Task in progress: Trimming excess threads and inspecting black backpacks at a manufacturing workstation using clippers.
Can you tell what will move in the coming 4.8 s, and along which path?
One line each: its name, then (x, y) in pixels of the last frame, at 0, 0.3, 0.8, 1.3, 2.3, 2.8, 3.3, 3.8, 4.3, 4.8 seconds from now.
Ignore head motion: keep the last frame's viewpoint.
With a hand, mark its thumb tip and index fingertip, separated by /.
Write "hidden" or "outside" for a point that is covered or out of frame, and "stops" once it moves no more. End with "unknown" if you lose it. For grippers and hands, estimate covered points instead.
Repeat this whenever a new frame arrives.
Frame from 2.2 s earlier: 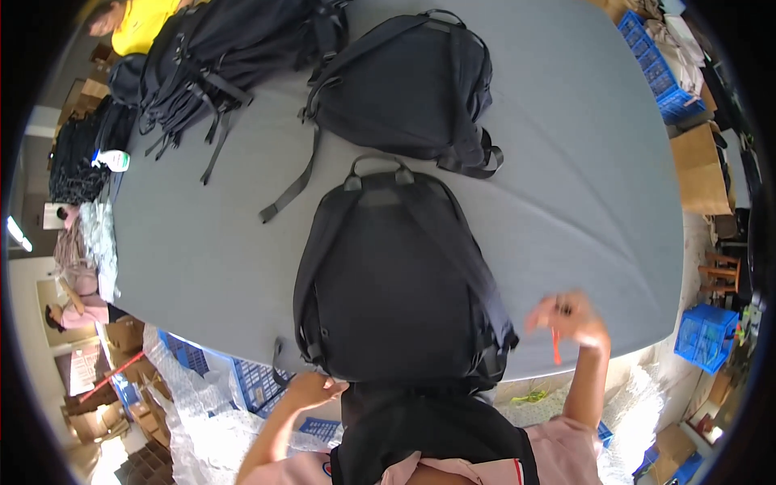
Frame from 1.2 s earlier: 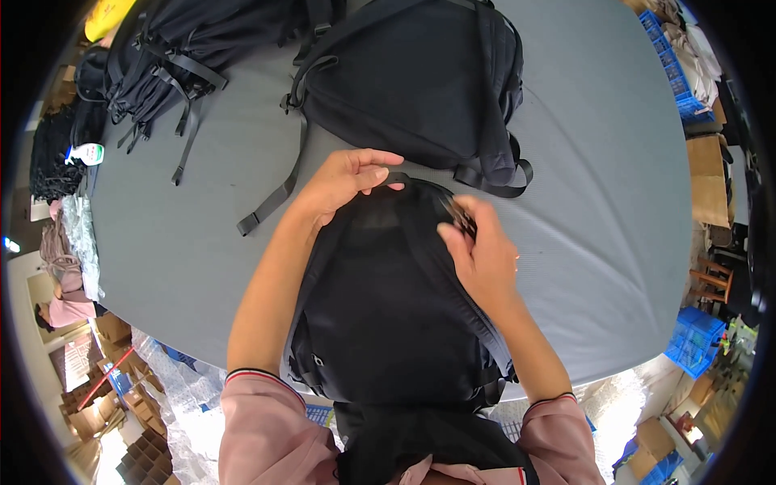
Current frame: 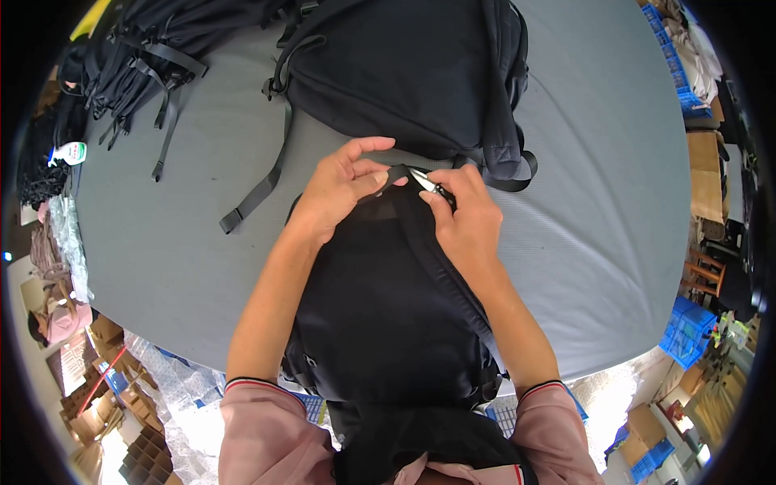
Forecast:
black backpack with beige lining: (386, 295) (384, 291) (379, 291) (373, 292) (367, 289) (370, 286) stops
thread clippers with orange cord: (434, 187) (426, 167) (407, 165) (396, 166) (370, 145) (369, 144) (352, 161) (361, 155) (354, 153) (382, 136)
left hand: (387, 176)/(392, 146) (368, 171)/(384, 137) (370, 139)/(371, 148) (369, 135)/(376, 136) (289, 141)/(305, 137) (341, 181)/(336, 160) (345, 174)/(341, 160) (347, 174)/(333, 157) (348, 174)/(333, 155) (346, 161)/(337, 153)
right hand: (426, 193)/(436, 180) (415, 175)/(424, 159) (392, 175)/(392, 175) (402, 169)/(397, 155) (358, 148)/(352, 126) (362, 157)/(356, 139) (368, 161)/(356, 154) (361, 162)/(356, 145) (368, 157)/(360, 148) (377, 149)/(373, 125)

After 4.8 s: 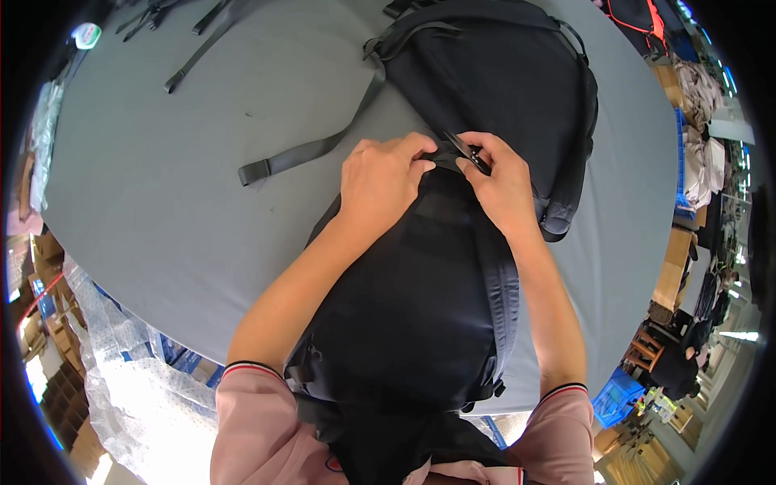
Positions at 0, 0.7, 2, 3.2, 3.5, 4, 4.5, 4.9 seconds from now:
thread clippers with orange cord: (470, 154) (461, 172) (486, 157) (466, 167) (465, 164) (463, 163) (505, 170) (501, 301)
left hand: (428, 162)/(422, 150) (408, 154)/(411, 146) (431, 161)/(429, 154) (438, 179)/(441, 172) (439, 178)/(440, 174) (439, 178)/(440, 175) (421, 172)/(422, 160) (372, 228)/(357, 221)
right hand: (461, 164)/(465, 139) (463, 181)/(473, 169) (476, 164)/(485, 140) (476, 176)/(479, 158) (479, 167)/(478, 160) (481, 166)/(477, 159) (507, 184)/(515, 170) (484, 294)/(512, 299)

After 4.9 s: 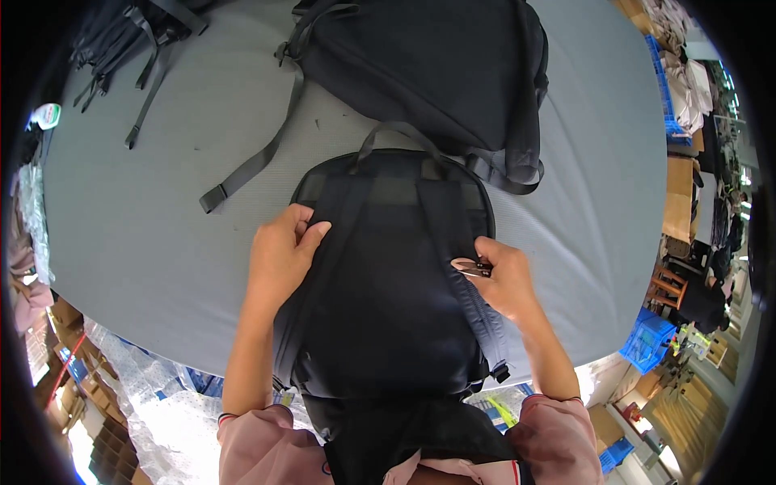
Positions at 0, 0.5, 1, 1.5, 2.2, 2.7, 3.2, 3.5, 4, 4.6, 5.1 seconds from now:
black backpack with beige lining: (388, 279) (388, 284) (395, 286) (396, 363) (411, 414) (410, 409) (412, 409) (405, 415) (391, 348) (388, 318) (384, 316)
thread clippers with orange cord: (477, 268) (458, 288) (488, 290) (465, 372) (488, 442) (488, 436) (492, 429) (512, 377) (488, 329) (503, 361) (497, 198)
left hand: (321, 224)/(308, 220) (379, 203)/(388, 183) (457, 184)/(413, 179) (461, 323)/(436, 326) (482, 403)/(472, 385) (480, 399)/(471, 378) (479, 393)/(467, 374) (448, 381)/(453, 343) (344, 346)/(333, 320) (331, 418)/(329, 396) (297, 205)/(303, 195)
right hand: (458, 264)/(489, 264) (439, 275)/(470, 279) (449, 290)/(472, 290) (442, 354)/(473, 361) (497, 441)/(504, 442) (491, 436)/(499, 440) (497, 430)/(504, 431) (482, 394)/(497, 378) (451, 346)/(469, 333) (475, 377)/(488, 359) (463, 216)/(468, 206)

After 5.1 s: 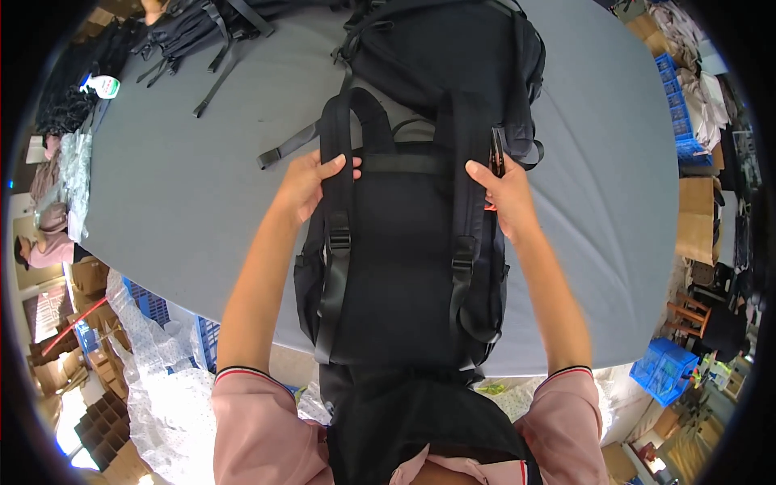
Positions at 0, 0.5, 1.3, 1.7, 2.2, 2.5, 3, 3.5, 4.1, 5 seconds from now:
black backpack with beige lining: (403, 255) (401, 251) (402, 254) (397, 277) (386, 329) (390, 328) (386, 321) (375, 310) (387, 285) (368, 314)
thread clippers with orange cord: (496, 155) (503, 175) (519, 212) (389, 265) (456, 313) (428, 350) (394, 345) (410, 336) (347, 315) (383, 339)
left hand: (344, 154)/(349, 153) (349, 160)/(345, 150) (335, 251)/(327, 247) (366, 289)/(350, 267) (356, 360)/(355, 332) (368, 358)/(363, 327) (367, 357)/(361, 327) (285, 321)/(296, 305) (343, 353)/(330, 331) (347, 365)/(353, 323)
right hand: (469, 166)/(476, 165) (474, 181)/(481, 181) (492, 206)/(500, 198) (387, 260)/(371, 241) (413, 314)/(401, 299) (416, 355)/(426, 339) (400, 349)/(407, 345) (397, 337)/(407, 326) (339, 307)/(345, 301) (387, 345)/(380, 326)

